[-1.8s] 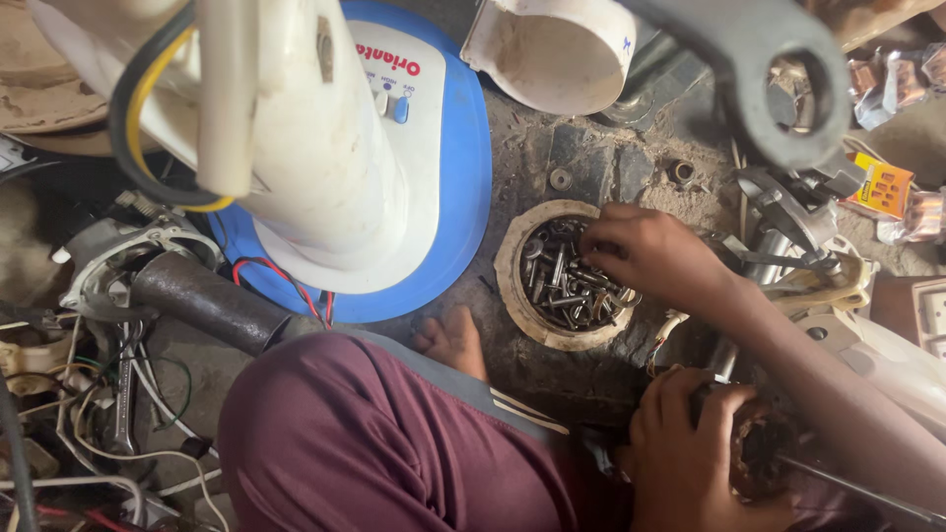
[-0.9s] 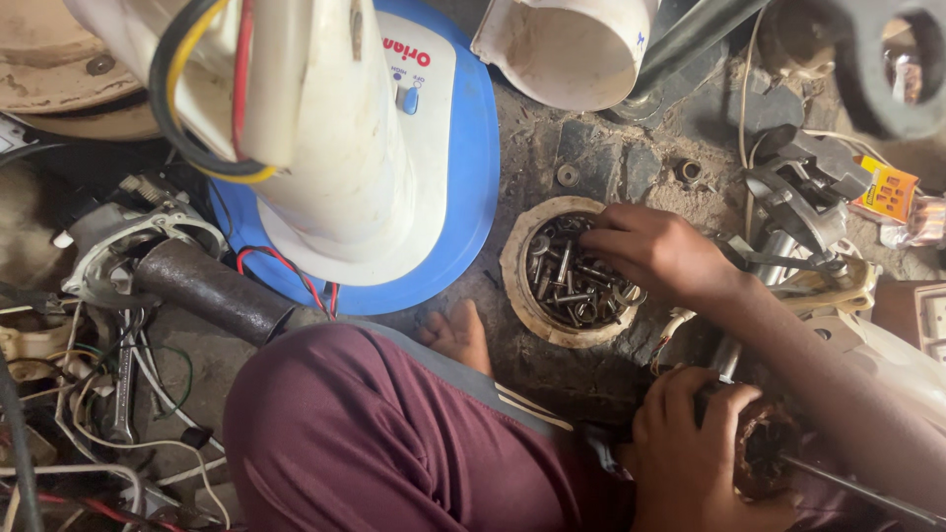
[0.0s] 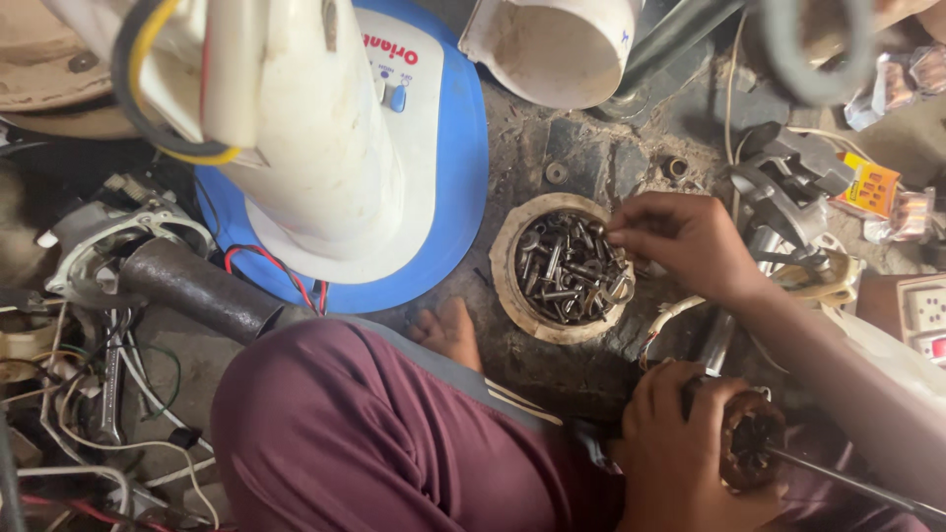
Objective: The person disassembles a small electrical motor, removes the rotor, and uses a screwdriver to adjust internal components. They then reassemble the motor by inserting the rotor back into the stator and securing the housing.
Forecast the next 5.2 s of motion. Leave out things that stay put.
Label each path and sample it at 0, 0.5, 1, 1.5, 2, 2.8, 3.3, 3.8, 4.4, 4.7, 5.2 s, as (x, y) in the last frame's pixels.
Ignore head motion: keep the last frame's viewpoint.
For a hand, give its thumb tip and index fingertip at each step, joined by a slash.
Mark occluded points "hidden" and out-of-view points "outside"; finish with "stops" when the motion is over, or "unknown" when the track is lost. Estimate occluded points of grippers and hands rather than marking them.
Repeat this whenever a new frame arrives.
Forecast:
copper-wound fan motor with rotor shaft: (739, 434) (739, 424) (778, 425) (774, 428) (783, 436) (761, 421) (764, 421) (760, 427) (774, 436) (793, 444) (783, 442)
left hand: (777, 483)/(733, 395) (768, 469)/(736, 375) (801, 465)/(774, 375) (782, 457)/(756, 367) (787, 460)/(766, 374) (782, 456)/(759, 374) (789, 465)/(752, 371) (786, 489)/(777, 383) (780, 467)/(759, 374) (784, 462)/(763, 372) (790, 477)/(763, 381)
right hand: (620, 242)/(614, 229) (819, 343)/(807, 327) (917, 445)/(928, 429) (936, 459)/(931, 436) (933, 484)/outside (852, 463)/(870, 434) (861, 446)/(876, 436) (831, 479)/(806, 454) (895, 498)/(910, 454) outside/(935, 502) (873, 510)/(904, 493)

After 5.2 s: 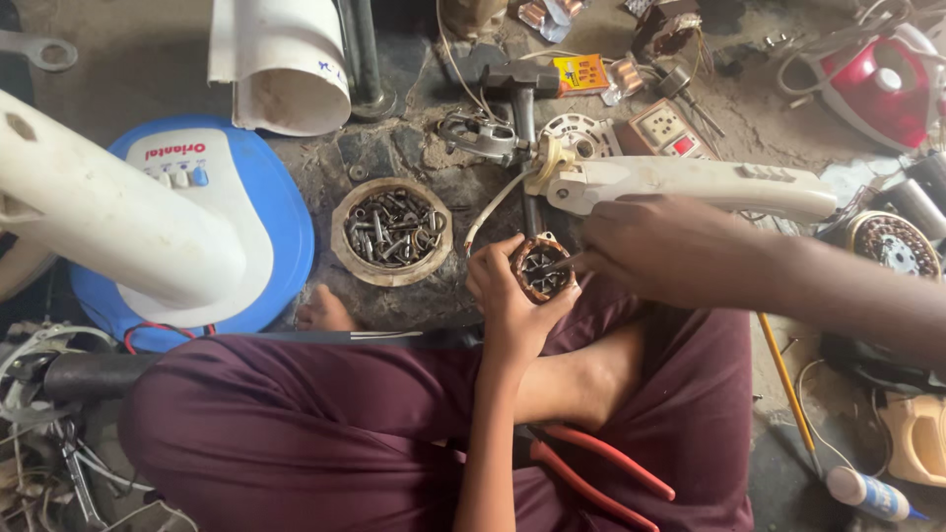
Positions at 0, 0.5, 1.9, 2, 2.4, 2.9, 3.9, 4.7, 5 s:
copper-wound fan motor with rotor shaft: (541, 269) (537, 272) (548, 281) (552, 287) (552, 291) (544, 281) (526, 272) stops
left hand: (577, 291)/(521, 240) (571, 291)/(514, 245) (573, 306)/(536, 254) (575, 309)/(536, 251) (576, 317)/(526, 237) (570, 296)/(527, 236) (540, 308)/(532, 244) (560, 284)/(479, 264) (553, 275)/(496, 277)
right hand: (589, 273)/(603, 252) (573, 259)/(602, 259) (567, 258)/(592, 298) (585, 260)/(603, 307) (614, 315)/(612, 301) (587, 307)/(596, 302) (570, 307)/(565, 295) (577, 295)/(582, 290) (583, 286)/(585, 286)

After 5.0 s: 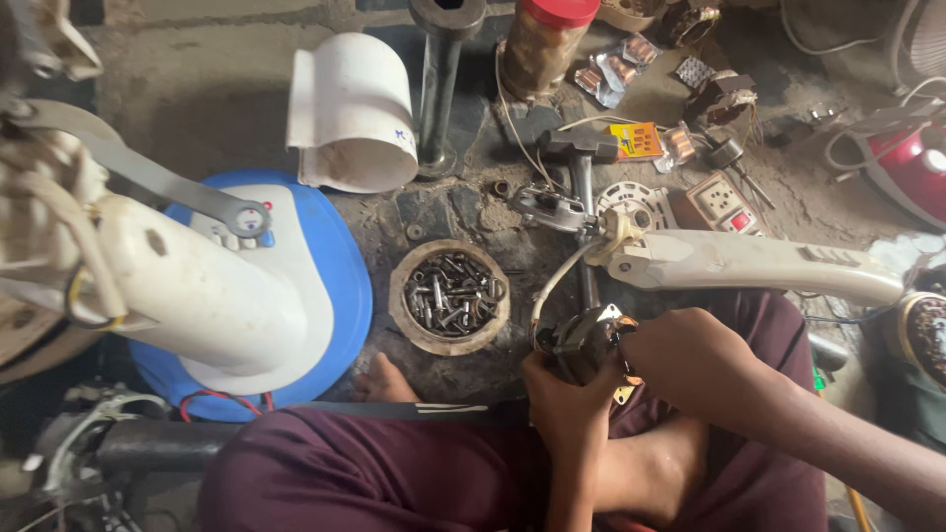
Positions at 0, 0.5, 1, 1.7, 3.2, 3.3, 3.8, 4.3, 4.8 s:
copper-wound fan motor with rotor shaft: (594, 349) (587, 329) (579, 332) (575, 329) (565, 338) (566, 336) (535, 334) (525, 339) (534, 346)
grey metal motor end cover: (553, 210) (553, 210) (616, 249) (647, 289) (626, 325) (620, 319) (572, 330) stops
long cream plastic fan arm: (751, 263) (751, 263) (734, 266) (755, 240) (818, 238) (798, 255) (731, 219) (718, 227) (728, 227)
left hand: (626, 354)/(556, 345) (572, 326)/(552, 338) (558, 325)/(540, 337) (557, 322)/(536, 333) (522, 321)/(528, 349) (520, 319)/(533, 343) (497, 325)/(521, 320) (552, 328)/(529, 335) (548, 328)/(535, 340)
right hand: (653, 363)/(653, 362) (571, 214)/(571, 152) (646, 284)/(588, 208) (691, 344)/(617, 229) (649, 383)/(607, 252) (635, 380)/(599, 253) (593, 377)/(546, 275) (595, 376)/(543, 281) (601, 376)/(558, 284)

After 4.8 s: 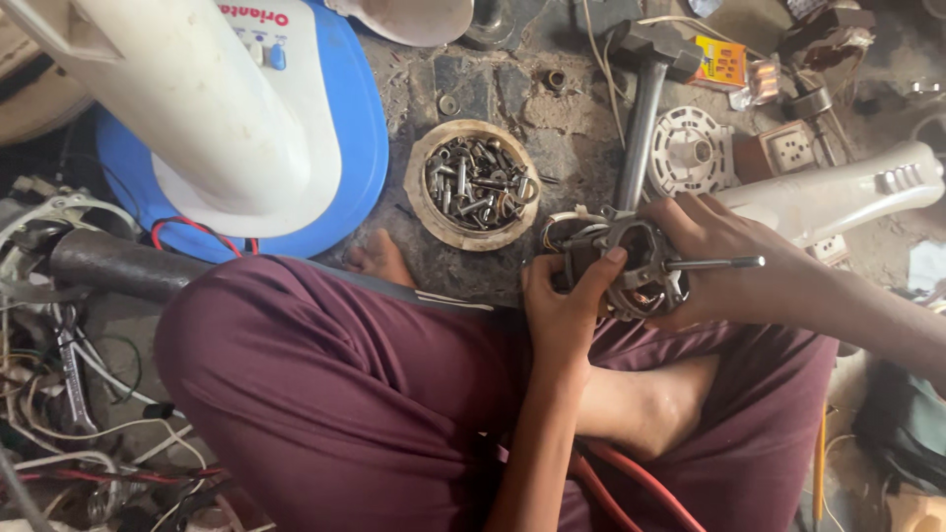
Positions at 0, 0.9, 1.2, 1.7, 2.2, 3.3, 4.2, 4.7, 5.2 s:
copper-wound fan motor with rotor shaft: (588, 269) (599, 261) (610, 255) (616, 254) (616, 258) (606, 246) (608, 250) (619, 249) (662, 238)
grey metal motor end cover: (639, 267) (638, 255) (649, 251) (657, 252) (649, 239) (636, 236) (631, 239) (633, 219) (665, 195)
long cream plastic fan arm: (820, 202) (868, 218) (910, 229) (917, 219) (927, 224) (867, 229) (871, 173) (905, 230) (901, 199)
left hand: (615, 253)/(587, 265) (599, 241)/(585, 276) (608, 237)/(597, 266) (655, 257)/(616, 249) (632, 320)/(607, 192) (617, 276)/(606, 200) (638, 293)/(603, 196) (602, 300)/(592, 182) (669, 282)/(614, 211)
right hand: (654, 319)/(639, 208) (702, 289)/(705, 156) (656, 285)/(653, 184) (846, 165)/(739, 133) (659, 304)/(642, 172) (644, 309)/(626, 184) (645, 301)/(606, 175) (644, 300)/(664, 161) (760, 245)/(799, 190)

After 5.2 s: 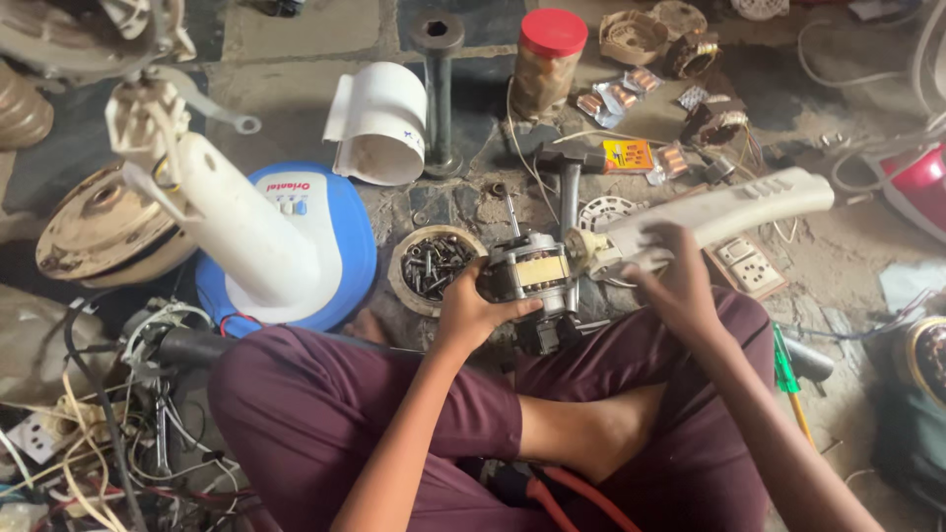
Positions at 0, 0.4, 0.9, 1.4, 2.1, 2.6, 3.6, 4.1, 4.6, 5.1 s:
copper-wound fan motor with rotor shaft: (535, 278) (553, 297) (562, 297) (545, 293) (564, 278) (558, 289) (557, 309) (556, 312) stops
grey metal motor end cover: (526, 248) (552, 267) (564, 280) (545, 277) (564, 261) (561, 274) (558, 290) (555, 284) (560, 289) (566, 291)
long cream plastic fan arm: (709, 217) (708, 202) (695, 202) (690, 212) (645, 213) (676, 190) (675, 205) stops
red-handled pliers: (559, 494) (559, 494) (559, 494) (559, 494) (559, 494) (559, 494) (559, 494) (553, 481) (577, 505) (655, 390)
left hand: (539, 306)/(504, 267) (570, 326)/(517, 262) (601, 306)/(511, 257) (570, 282)/(506, 255) (580, 265)/(511, 253) (591, 289)/(530, 263) (587, 299)/(530, 275) (559, 326)/(511, 271) (494, 294)/(506, 269) (502, 298)/(514, 271)
right hand: (619, 272)/(649, 228) (613, 256)/(559, 270) (593, 265)/(567, 268) (575, 257)/(550, 271) (589, 234)/(563, 253) (576, 225)/(556, 210) (550, 227)/(552, 232) (532, 480)/(562, 461) outside/(575, 491) (712, 447)/(685, 365)

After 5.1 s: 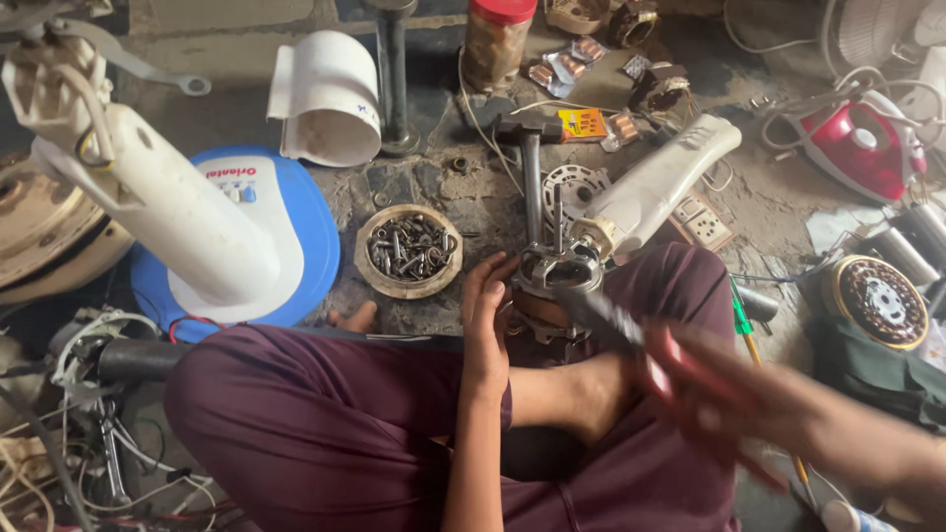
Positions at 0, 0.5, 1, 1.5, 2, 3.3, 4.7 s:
long cream plastic fan arm: (661, 183) (660, 172) (665, 169) (662, 169) (659, 179) (673, 164) (666, 169)
red-handled pliers: (662, 362) (641, 261) (654, 247) (630, 250) (700, 351) (667, 493) (667, 493)
left hand: (495, 284)/(501, 255) (570, 302)/(512, 251) (601, 290)/(535, 255) (604, 297)/(534, 265) (595, 297)/(528, 269) (596, 289)/(533, 264) (583, 279)/(522, 260)
right hand: (715, 411)/(678, 335) (657, 271)/(626, 257) (677, 254)/(654, 229) (651, 237)/(625, 241) (760, 395)/(729, 352) (545, 222)/(567, 210) (535, 212)/(545, 196)

